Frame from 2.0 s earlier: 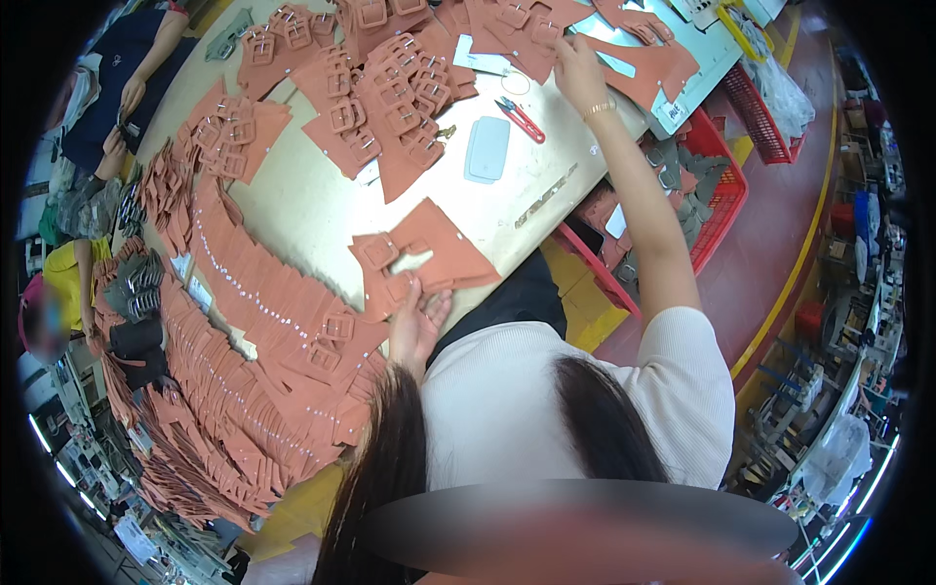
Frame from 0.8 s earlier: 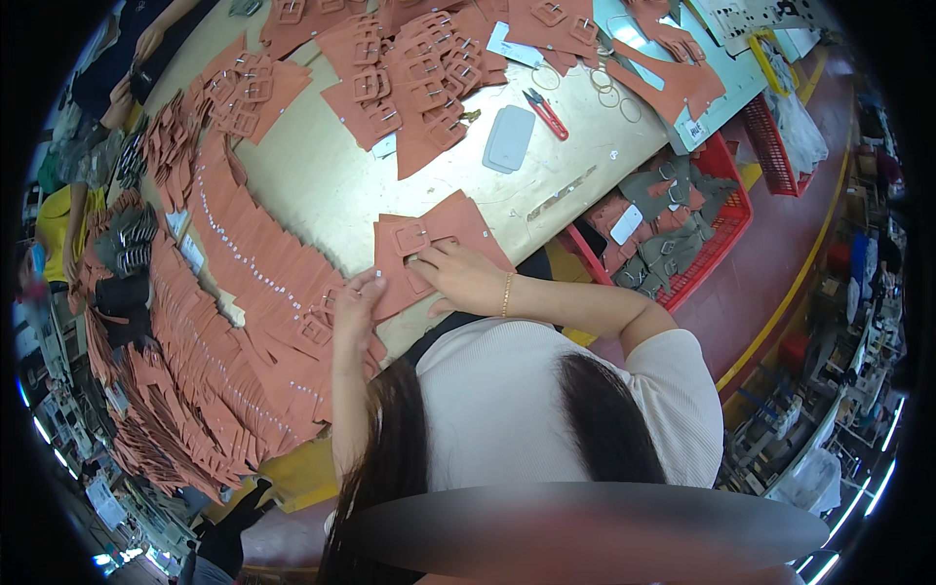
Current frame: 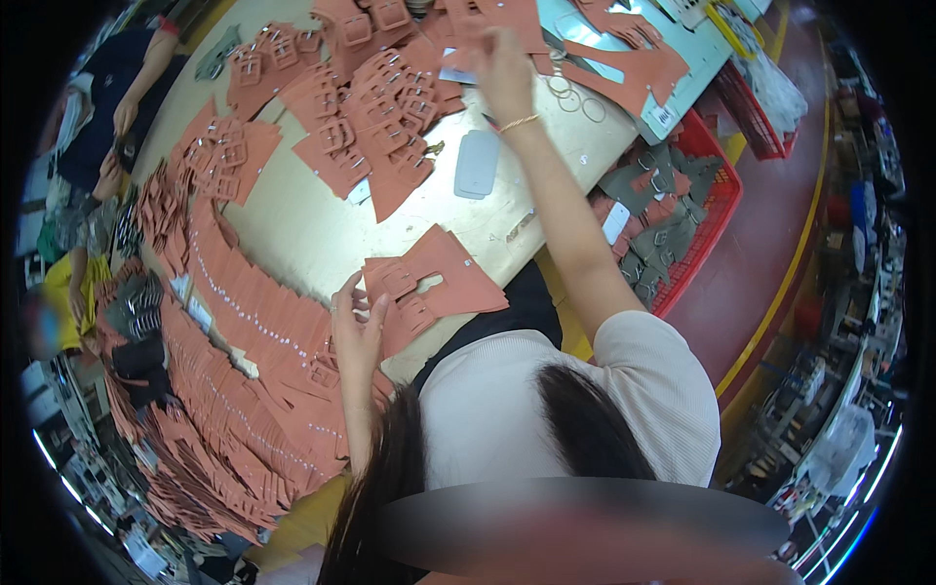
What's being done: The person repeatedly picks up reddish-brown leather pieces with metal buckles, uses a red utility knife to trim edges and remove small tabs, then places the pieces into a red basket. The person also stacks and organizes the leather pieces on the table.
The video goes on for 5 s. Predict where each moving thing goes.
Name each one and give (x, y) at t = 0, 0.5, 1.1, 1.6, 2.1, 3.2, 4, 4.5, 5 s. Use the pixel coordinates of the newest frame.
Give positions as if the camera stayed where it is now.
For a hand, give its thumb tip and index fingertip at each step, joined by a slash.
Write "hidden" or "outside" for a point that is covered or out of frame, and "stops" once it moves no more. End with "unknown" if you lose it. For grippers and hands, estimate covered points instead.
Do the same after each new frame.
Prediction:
red thread snips: (509, 134) (509, 134) (509, 134) (509, 134) (509, 134) (446, 259) (438, 285) (436, 287) (444, 284)
reddish-brown leather piece with two buckles: (483, 37) (331, 278) (378, 304) (404, 296) (399, 295) (394, 288) stops
reddish-brown leather piece with two straps: hidden hidden (507, 4) (509, 21) (499, 170) stops
left hand: (387, 296)/(358, 275) (311, 273)/(317, 255) (367, 300)/(364, 286) (383, 276)/(365, 269) (382, 275)/(362, 267) (420, 306)/(417, 306) (426, 302)/(423, 300) (430, 304)/(426, 302) (416, 309)/(418, 306)
right hand: (472, 52)/(484, 36) (398, 252)/(386, 228) (496, 6)/outside outside (492, 94)/(483, 81) (437, 265)/(428, 245) (446, 295)/(439, 280) (446, 298)/(435, 281) (443, 293)/(432, 275)

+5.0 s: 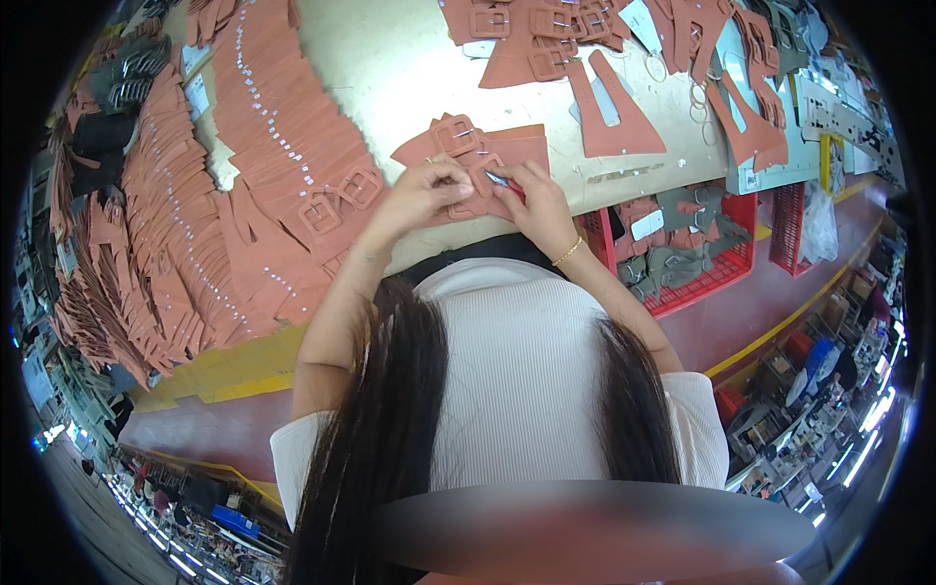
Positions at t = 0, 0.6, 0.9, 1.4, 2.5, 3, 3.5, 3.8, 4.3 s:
red thread snips: (509, 184) (518, 158) (528, 148) (531, 127) (666, 120) stops
reddish-brown leather piece with two buckles: (453, 158) (449, 151) (405, 134) (420, 160) (452, 165) (452, 165) (450, 177) (447, 190) (456, 202)
reddish-brown leather piece with two straps: (617, 121) (617, 121) (617, 121) (617, 121) (615, 123) (626, 112) (529, 122) (503, 165) (505, 175)
left hand: (468, 192)/(467, 191) (481, 201)/(474, 148) (351, 124)/(377, 109) (332, 129)/(385, 98) (484, 203)/(469, 168) (483, 204)/(470, 178) (461, 190)/(460, 144) (451, 214)/(457, 185) (461, 229)/(471, 204)
right hand: (498, 192)/(497, 169) (497, 156)/(496, 179) (525, 102)/(493, 116) (492, 133)/(472, 116) (579, 98)/(596, 89) (643, 85)/(629, 82) (524, 132)/(515, 120) (490, 182)/(478, 175) (490, 197)/(478, 193)

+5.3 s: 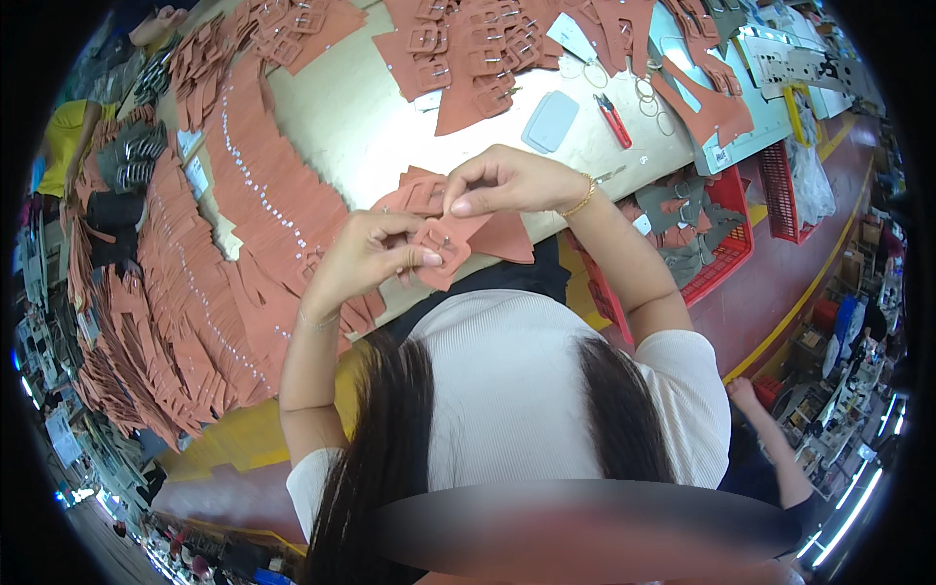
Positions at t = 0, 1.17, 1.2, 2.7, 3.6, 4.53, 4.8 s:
reddish-brown leather piece with two buckles: (427, 241) (426, 225) (425, 227) (423, 190) (438, 194) (441, 206) (459, 225)
reddish-brown leather piece with two straps: (468, 219) (465, 203) (464, 206) (456, 131) (409, 137) (449, 268) (451, 260)
left hand: (439, 256)/(439, 240) (428, 238)/(431, 216) (429, 237)/(433, 214) (430, 176)/(429, 147) (443, 166)/(446, 156) (431, 206)/(463, 217) (434, 210)/(482, 234)
right hand: (453, 213)/(449, 216) (461, 205)/(446, 199) (462, 204)/(446, 198) (443, 170)/(447, 162) (455, 170)/(469, 157) (472, 190)/(478, 192) (497, 194)/(495, 198)

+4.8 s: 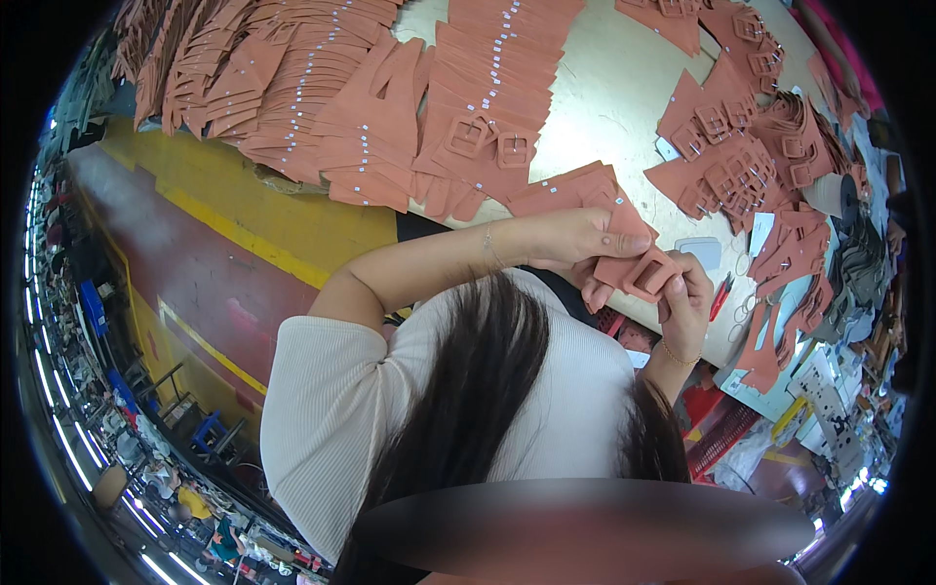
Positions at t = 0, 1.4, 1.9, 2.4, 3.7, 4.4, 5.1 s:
reddish-brown leather piece with two buckles: (629, 257) (605, 194) (617, 184) (607, 167) (546, 250) (585, 256) (605, 267)
reddish-brown leather piece with two straps: (610, 273) (664, 259) (658, 263) (658, 265) (626, 245) (672, 231) (655, 222)
left hand: (643, 236)/(633, 280) (617, 239)/(627, 228) (640, 225)/(649, 209) (613, 238)/(614, 213) (547, 252)/(561, 235) (600, 255)/(622, 225) (619, 244)/(632, 219)
right hand: (675, 276)/(659, 270) (650, 255)/(656, 257) (657, 246)/(658, 233) (659, 272)/(650, 225) (595, 230)/(596, 217) (683, 254)/(673, 243) (655, 235)/(648, 220)

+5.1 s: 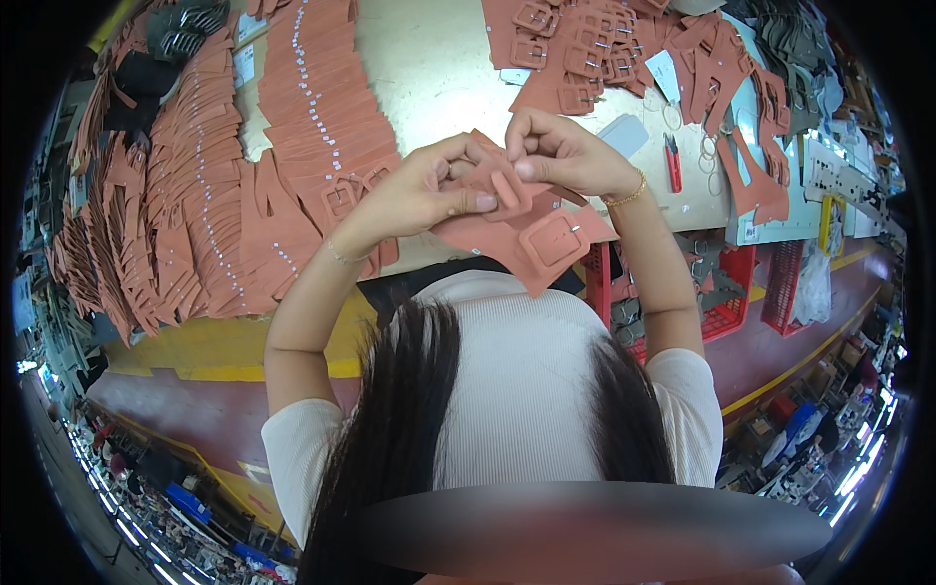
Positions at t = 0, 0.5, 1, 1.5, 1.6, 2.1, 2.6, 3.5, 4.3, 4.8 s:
reddish-brown leather piece with two buckles: (500, 230) (473, 185) (474, 190) (489, 178) (494, 194) (504, 200) (509, 199) (487, 176) (481, 173) (485, 199)
reddish-brown leather piece with two straps: (512, 158) (473, 96) (533, 130) (531, 110) (526, 116) (526, 166) (552, 188) (528, 184) (547, 188) (539, 214)
left hand: (495, 202)/(498, 169) (491, 151)/(489, 114) (492, 143)/(487, 119) (497, 163)/(494, 118) (504, 181)/(501, 126) (457, 176)/(460, 172) (455, 171)/(464, 172) (476, 152)/(466, 144) (471, 258)/(473, 223) (438, 236)/(428, 215)
right hand: (516, 170)/(507, 160) (525, 129)/(534, 128) (563, 107)/(562, 114) (548, 123)/(539, 98) (520, 135)/(504, 130) (478, 99)/(478, 104) (495, 148)/(488, 147) (499, 120)/(502, 114) (544, 185)/(546, 163) (681, 84)/(684, 72)

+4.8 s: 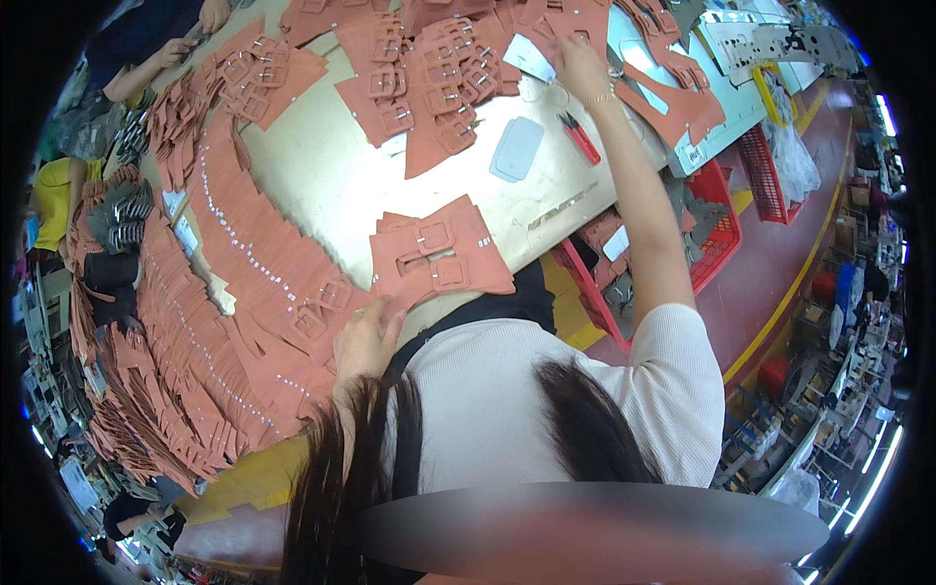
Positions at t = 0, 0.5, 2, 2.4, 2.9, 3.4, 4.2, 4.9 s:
red thread snips: (581, 139) (581, 139) (569, 115) (409, 213) (383, 243) (385, 240) (448, 317) (329, 250)
reddish-brown leather piece with two buckles: hidden hidden (351, 259) (327, 245) (310, 253) stops
left hand: (399, 317)/(386, 302) (401, 295)/(389, 278) (294, 226)/(319, 192) (330, 258)/(312, 220) (330, 262)/(288, 227) (342, 263)/(292, 231) (311, 261)/(292, 219) (307, 263)/(309, 226)
right hand: (551, 55)/(549, 42) (557, 37)/(558, 14) (557, 110)/(566, 110) (402, 222)/(387, 190) (375, 249)/(368, 222) (378, 249)/(374, 223) (417, 358)/(415, 328) (341, 253)/(313, 223)

